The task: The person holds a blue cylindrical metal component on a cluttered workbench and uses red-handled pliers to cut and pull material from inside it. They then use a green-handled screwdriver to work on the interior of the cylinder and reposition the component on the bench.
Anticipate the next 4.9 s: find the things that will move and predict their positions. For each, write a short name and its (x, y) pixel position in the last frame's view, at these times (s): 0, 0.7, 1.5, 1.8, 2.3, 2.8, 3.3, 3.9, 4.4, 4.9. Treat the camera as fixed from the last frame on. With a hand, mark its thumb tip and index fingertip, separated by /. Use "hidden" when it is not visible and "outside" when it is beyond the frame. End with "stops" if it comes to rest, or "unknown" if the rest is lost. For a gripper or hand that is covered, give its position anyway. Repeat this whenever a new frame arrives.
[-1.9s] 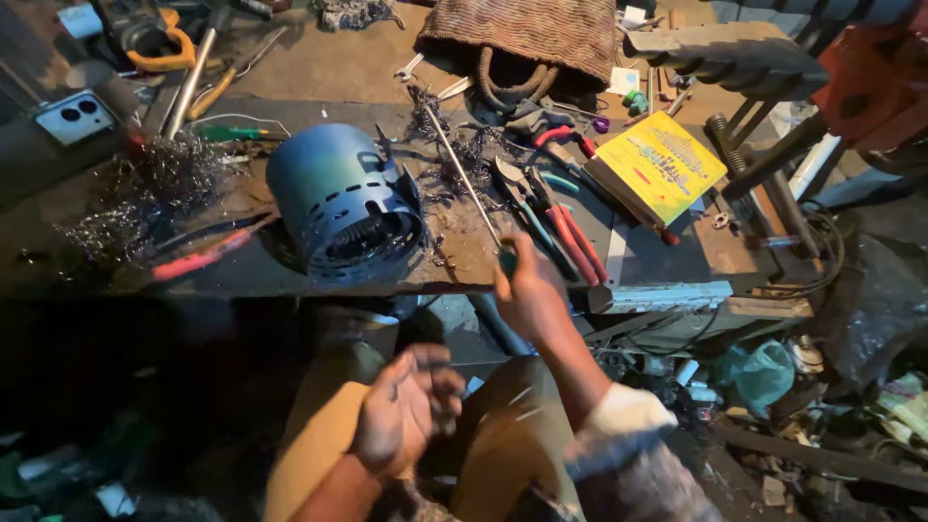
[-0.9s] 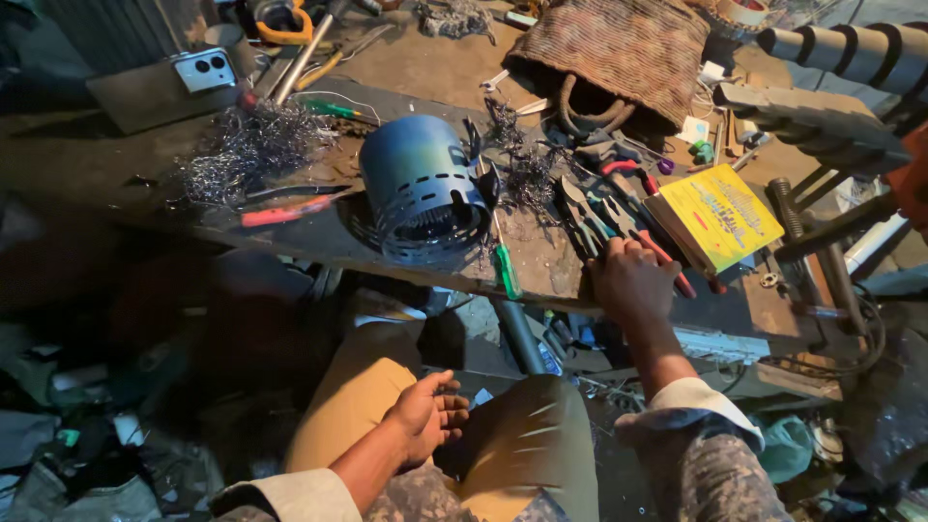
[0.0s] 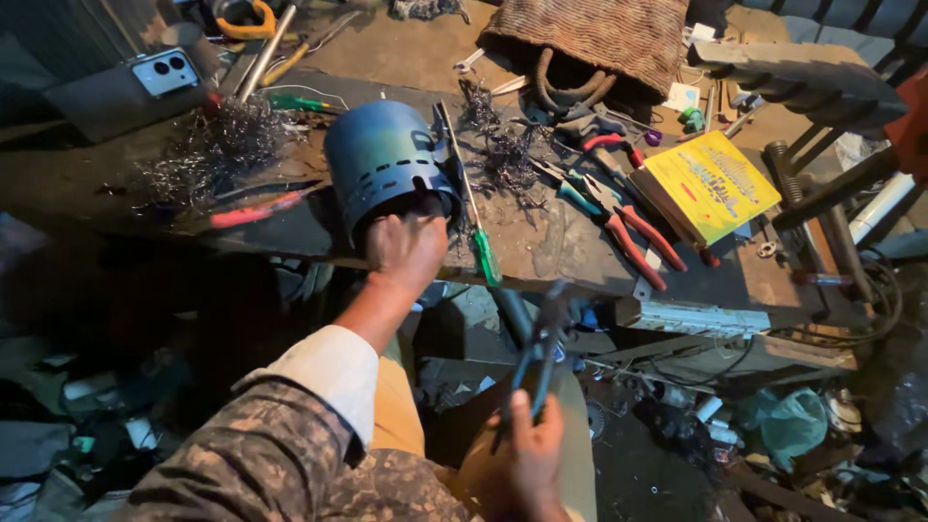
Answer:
cutting pliers with dark blue-green handles: (541, 352) (511, 354) (506, 351) (507, 351) (505, 349) (515, 346) (481, 312) (471, 287) (493, 273) (471, 265)
left hand: (436, 216)/(433, 215) (447, 224)/(436, 238) (446, 272)/(433, 265) (434, 261)/(420, 231) (391, 280)/(382, 252) (479, 319)/(462, 288) (442, 328)/(459, 361) (473, 271)/(508, 300) (492, 259)/(533, 280) (463, 237)/(527, 232)
right hand: (521, 391)/(518, 392) (494, 394)/(493, 399) (496, 393)/(494, 401) (496, 391)/(493, 400) (493, 388)/(491, 398) (504, 382)/(499, 391) (510, 346)/(511, 341) (485, 193)/(499, 199) (499, 253)/(483, 221) (496, 274)/(493, 245)

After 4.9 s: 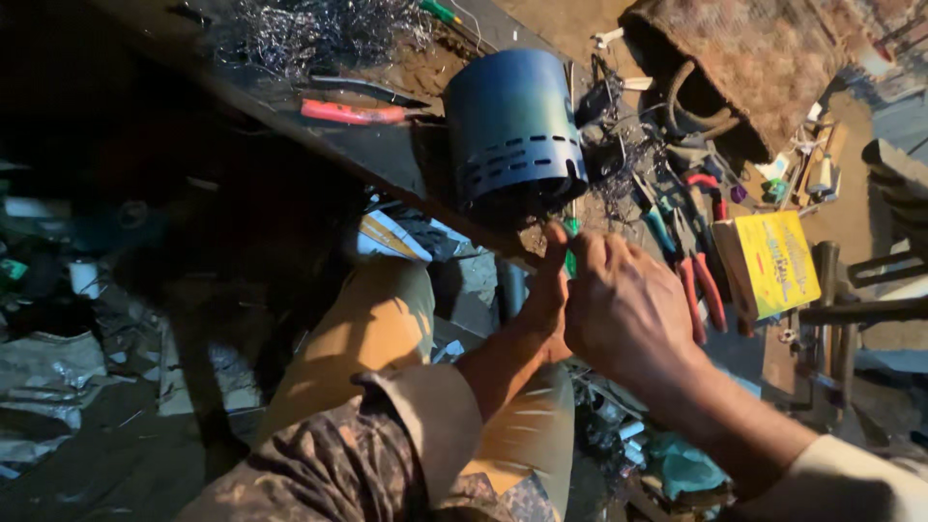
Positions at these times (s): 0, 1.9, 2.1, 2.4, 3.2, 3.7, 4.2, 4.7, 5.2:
cutting pliers with dark blue-green handles: (555, 261) (553, 274) (528, 268) (427, 326) (621, 248) (627, 244) stops
blue cylindrical motor housing: (516, 133) (518, 125) (523, 135) (498, 161) (498, 148) stops
left hand: (546, 224)/(607, 244) (626, 135)/(578, 127) (640, 83)/outside (600, 95)/(566, 55) (630, 176)/(643, 84) (635, 165)/(609, 87) (651, 164)/(617, 82) (652, 161)/(622, 75) (650, 160)/(613, 79)
right hand: (584, 283)/(591, 253) (536, 301)/(561, 291) (524, 325)/(545, 303) (438, 354)/(440, 314) (604, 293)/(640, 278) (507, 211)/(517, 225) (494, 203)/(504, 230) (470, 219)/(475, 241) (507, 191)/(501, 203)

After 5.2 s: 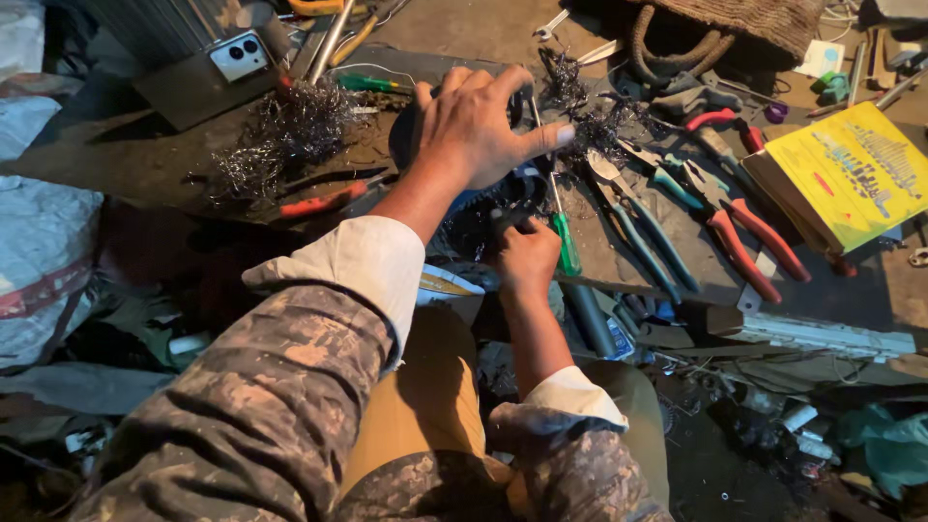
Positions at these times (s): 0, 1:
right hand: (498, 209)/(496, 222) (464, 273)/(473, 260)

